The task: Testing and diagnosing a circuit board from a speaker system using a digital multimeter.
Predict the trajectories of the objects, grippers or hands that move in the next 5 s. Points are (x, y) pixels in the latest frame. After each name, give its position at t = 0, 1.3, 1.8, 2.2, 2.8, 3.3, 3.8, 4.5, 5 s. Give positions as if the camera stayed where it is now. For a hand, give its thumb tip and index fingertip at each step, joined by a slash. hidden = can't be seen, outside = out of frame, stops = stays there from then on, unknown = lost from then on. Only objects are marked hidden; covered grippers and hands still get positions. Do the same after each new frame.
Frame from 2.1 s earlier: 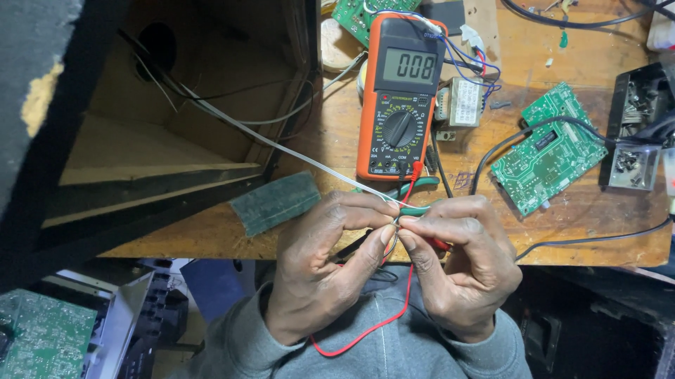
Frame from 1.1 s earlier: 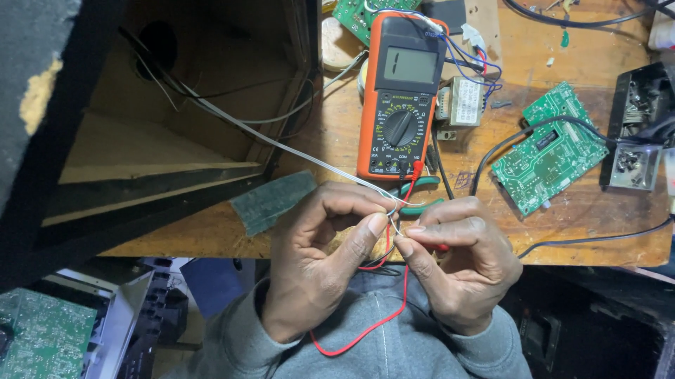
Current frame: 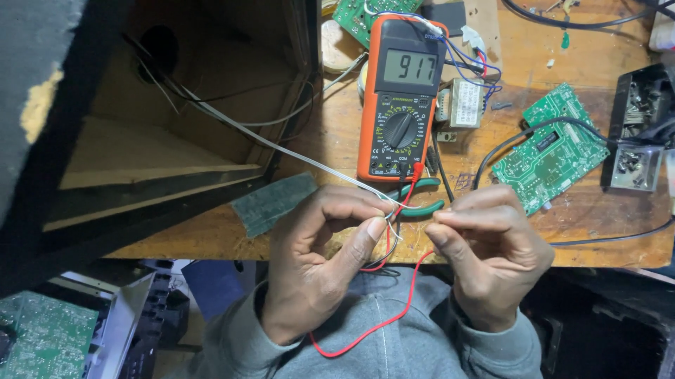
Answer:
orange digital multimeter: (401, 101) (401, 101) (401, 101) (401, 101) (401, 101) (401, 101) (401, 101) (363, 141) (344, 160)
circuit board with metal heatsink: (368, 13) (368, 13) (368, 13) (368, 13) (368, 13) (368, 13) (368, 13) (368, 13) outside
red test probe: hidden hidden hidden hidden hidden (450, 207) (447, 183) (448, 185) outside
left hand: (378, 223)/(379, 220) (380, 226)/(381, 222) (382, 223)/(384, 221) (378, 221)/(378, 221) (359, 211)/(358, 213) (338, 194)/(335, 197) (328, 208)/(354, 196) (344, 179)/(340, 165) (318, 201)/(314, 180)
right hand: (428, 227)/(441, 221) (414, 223)/(434, 221) (412, 224)/(431, 222) (424, 217)/(439, 218) (429, 213)/(440, 215) (455, 186)/(453, 191) (438, 180)/(444, 179) (406, 176)/(421, 155) outside

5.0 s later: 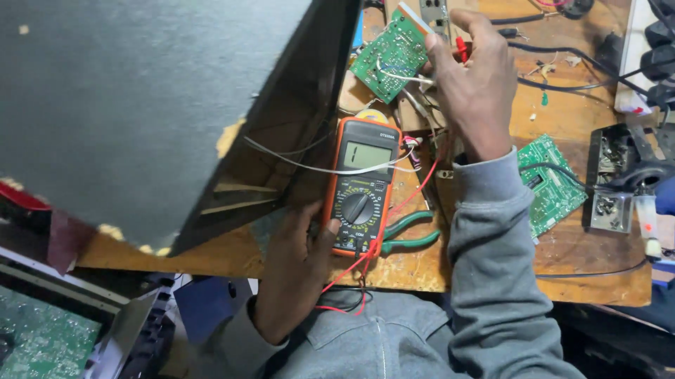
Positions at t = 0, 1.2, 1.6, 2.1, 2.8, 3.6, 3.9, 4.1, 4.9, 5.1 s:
orange digital multimeter: (362, 186) (379, 187) (394, 188) (385, 178) stops
circuit board with metal heatsink: (394, 57) (438, 193) (434, 175) (394, 170) (383, 161) (398, 155) (390, 187) (383, 190) (399, 189) (401, 199)
red test probe: (462, 51) (519, 171) (530, 178) (466, 176) (491, 233) (442, 215) (455, 214) (450, 206) (464, 201) (463, 202)
left hand: (335, 222)/(330, 203) (365, 238)/(375, 216) (378, 231)/(378, 225) (348, 230)/(374, 221) (352, 246)/(379, 216) (373, 172)/(360, 132) (362, 218)/(336, 206) (347, 228)/(322, 220) (385, 210)/(351, 159) (392, 220)/(353, 164)
right hand: (433, 36)/(445, 23) (468, 176)/(470, 152) (472, 167)/(478, 148) (428, 166)/(435, 133) (507, 203)/(480, 176) (417, 199)/(422, 195) (429, 201)/(444, 201) (422, 195)/(434, 186) (443, 197)/(440, 176) (442, 197)/(436, 170)

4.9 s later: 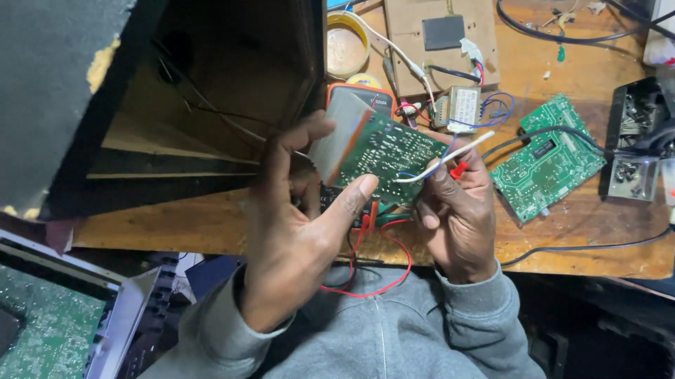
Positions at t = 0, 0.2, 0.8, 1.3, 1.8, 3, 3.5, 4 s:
circuit board with metal heatsink: (383, 158) (385, 169) (388, 207) (385, 207) (399, 223) (424, 222) (440, 203) (490, 215)
red test probe: (458, 171) (456, 171) (463, 229) (456, 220) (467, 222) (483, 220) (518, 210) (556, 230)
grey cable with white connector: (348, 130) (348, 130) (348, 130) (348, 130) (348, 130) (336, 148) (293, 143) (346, 93)
left hand: (365, 180)/(326, 125) (373, 191)/(328, 130) (369, 262)/(374, 251) (379, 279)/(393, 258) (391, 185)/(399, 162) (411, 177)/(397, 188) (406, 152)/(398, 146) (407, 201)/(409, 188)
right hand: (434, 166)/(432, 144) (433, 166)/(427, 138) (431, 212)/(421, 189) (411, 206)/(415, 191) (417, 207)/(419, 173) (426, 204)/(434, 196) (459, 183)/(468, 186) (501, 197)/(513, 204)

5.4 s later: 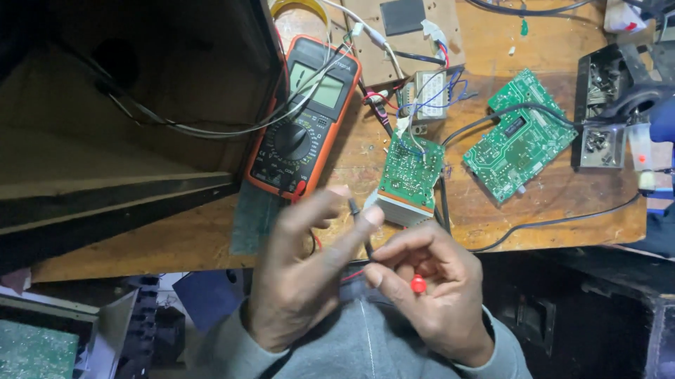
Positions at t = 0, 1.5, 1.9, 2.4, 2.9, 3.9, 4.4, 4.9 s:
circuit board with metal heatsink: (410, 177) (400, 179) (401, 176) (394, 177) (389, 187) (379, 174) (381, 177) (396, 176)
red test probe: (419, 284) (444, 239) (445, 236) (439, 232) (443, 236) (422, 200) (428, 198) (446, 202)
black test probe: (360, 223) (330, 206) (334, 205) (336, 211) (344, 212) (331, 207) (325, 208) (338, 219)
left hand: (347, 241)/(354, 199) (349, 202)/(369, 187) (347, 200)/(369, 189) (355, 206)/(374, 190) (365, 208)/(384, 193) (344, 203)/(362, 195) (341, 203)/(360, 194) (358, 214)/(374, 198)
right hand: (368, 270)/(381, 258) (446, 200)/(431, 183) (439, 200)/(427, 186) (440, 199)/(420, 189) (447, 194)/(417, 192) (392, 208)/(399, 211) (400, 204)/(408, 211) (409, 210)/(425, 216)

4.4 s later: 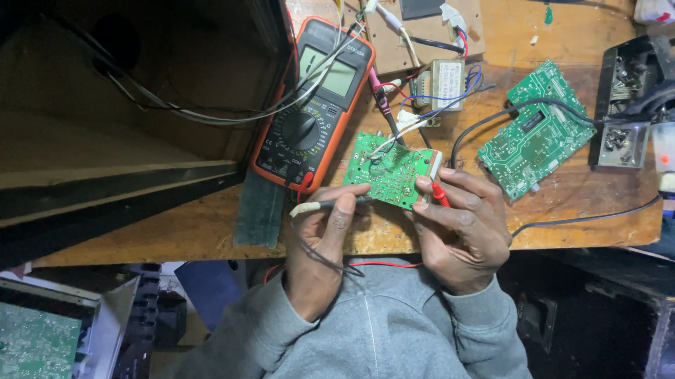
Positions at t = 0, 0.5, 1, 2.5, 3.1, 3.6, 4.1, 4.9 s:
circuit board with metal heatsink: (391, 173) (408, 172) (410, 172) (405, 174) (397, 173) (370, 148) (363, 144) (387, 137)
red test probe: (440, 196) (459, 200) (512, 220) (407, 250) (480, 195) (433, 155) (429, 150) (464, 152)
black test probe: (332, 203) (347, 216) (349, 218) (343, 212) (335, 203) (326, 211) stops
left hand: (350, 199)/(369, 189) (368, 212)/(384, 195) (370, 214)/(385, 197) (362, 207)/(375, 199) (356, 199)/(367, 191) (345, 206)/(353, 185) (355, 204)/(350, 186) (354, 200)/(355, 182)
right hand: (410, 201)/(419, 209) (419, 207)/(436, 214) (528, 231)/(510, 197) (388, 232)/(404, 245) (417, 217)/(468, 156) (387, 188)/(424, 125) (381, 187)/(420, 121) (402, 193)/(451, 122)

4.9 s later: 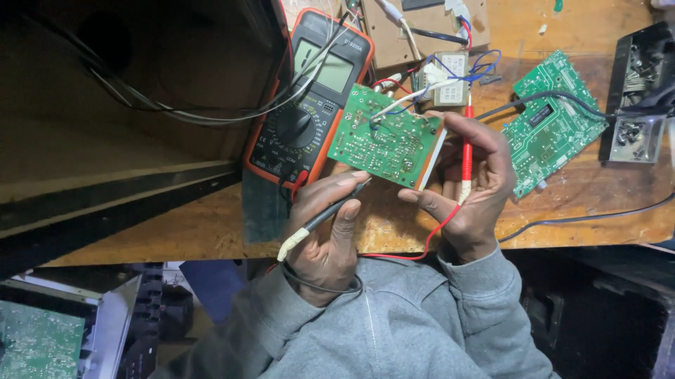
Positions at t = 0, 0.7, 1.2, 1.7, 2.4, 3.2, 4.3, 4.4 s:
circuit board with metal heatsink: (386, 138) (373, 137) (373, 136) (372, 136) (385, 132) (403, 140) (381, 135) (381, 135)
red test probe: (467, 153) (435, 165) (416, 171) (411, 173) (423, 176) (455, 181) (427, 174) (428, 174)
black test probe: (324, 216) (312, 202) (315, 199) (314, 202) (317, 207) (313, 207) (316, 191) (318, 190)
left hand: (351, 205)/(352, 185) (341, 192)/(344, 173) (342, 189)/(345, 173) (343, 191)/(345, 175) (343, 197)/(348, 179) (341, 201)/(347, 185) (341, 182)/(348, 170) (342, 184)/(349, 169)
right hand: (402, 196)/(454, 121) (380, 191)/(417, 147) (370, 188)/(393, 160) (369, 184)/(385, 159) (386, 187)/(400, 161) (423, 183)/(442, 146) (369, 188)/(418, 153) (368, 186)/(418, 153)

